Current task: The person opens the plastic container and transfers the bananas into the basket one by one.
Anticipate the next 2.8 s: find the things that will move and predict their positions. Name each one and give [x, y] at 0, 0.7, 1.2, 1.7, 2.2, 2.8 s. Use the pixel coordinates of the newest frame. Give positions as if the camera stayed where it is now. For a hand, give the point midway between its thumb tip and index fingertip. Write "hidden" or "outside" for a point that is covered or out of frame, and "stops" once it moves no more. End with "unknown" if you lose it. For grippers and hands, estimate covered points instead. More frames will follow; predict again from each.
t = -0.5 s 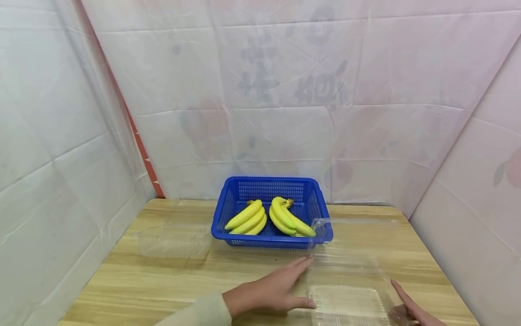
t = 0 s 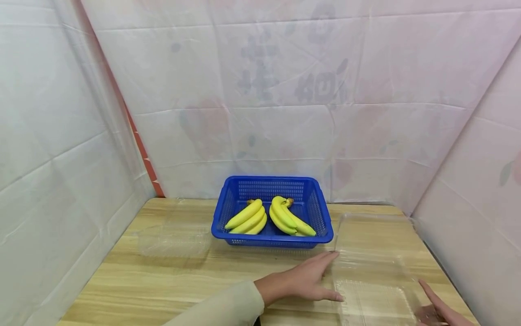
clear plastic clamshell container: [375, 273] [378, 266] [376, 257] [376, 251] [376, 247] [379, 243]
left hand: [348, 276] [350, 266] [350, 257] [350, 247] stops

